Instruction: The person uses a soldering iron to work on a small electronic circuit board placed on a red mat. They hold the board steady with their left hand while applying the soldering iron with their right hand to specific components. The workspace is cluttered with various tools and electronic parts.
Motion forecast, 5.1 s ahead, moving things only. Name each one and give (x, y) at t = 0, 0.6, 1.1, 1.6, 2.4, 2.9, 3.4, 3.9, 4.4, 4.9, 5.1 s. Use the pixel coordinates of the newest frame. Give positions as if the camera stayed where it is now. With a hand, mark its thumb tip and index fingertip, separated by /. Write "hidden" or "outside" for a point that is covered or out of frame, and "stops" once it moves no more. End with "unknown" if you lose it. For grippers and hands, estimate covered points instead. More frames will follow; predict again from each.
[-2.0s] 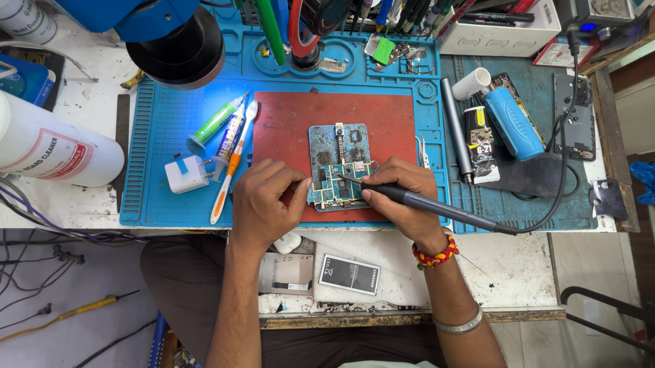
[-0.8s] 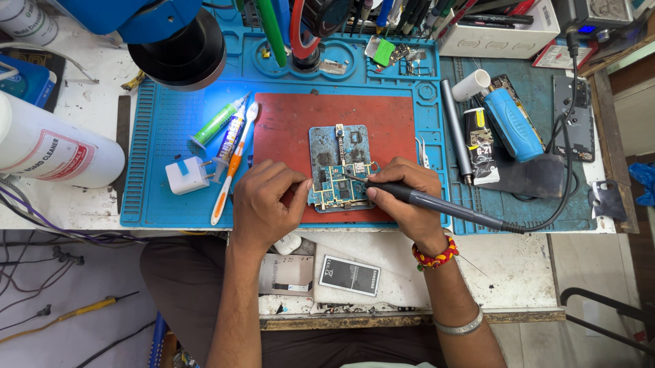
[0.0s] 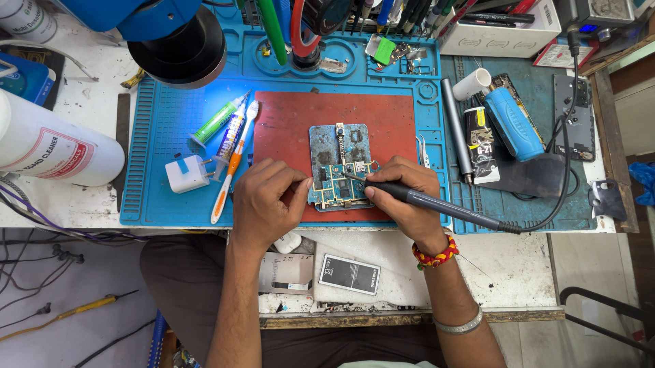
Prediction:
dark grey corded soldering iron: (429, 201) (428, 201) (428, 203) (426, 204) (424, 203) (425, 203) (427, 203) (430, 202) (431, 202) (442, 197) (436, 197)
right hand: (367, 189)/(371, 180) (367, 190)/(371, 181) (366, 191)/(370, 183) (365, 193)/(369, 184) (364, 192)/(367, 182) (365, 193)/(369, 184) (366, 192)/(369, 183) (368, 191)/(371, 182) (368, 191)/(371, 183) (382, 175)/(383, 168) (379, 175)/(381, 162)

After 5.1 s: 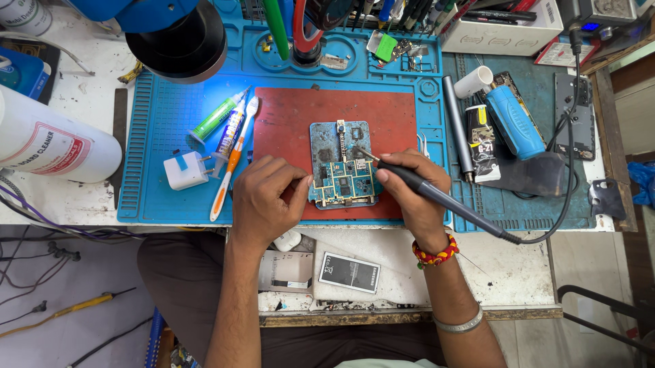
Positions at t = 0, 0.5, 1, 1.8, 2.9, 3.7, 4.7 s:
dark grey corded soldering iron: (438, 195) (436, 192) (434, 194) (430, 200) (428, 205) stops
right hand: (381, 173)/(383, 159) (372, 179)/(373, 169) (372, 181)/(372, 171) (369, 187)/(369, 176) (369, 195)/(366, 184) stops

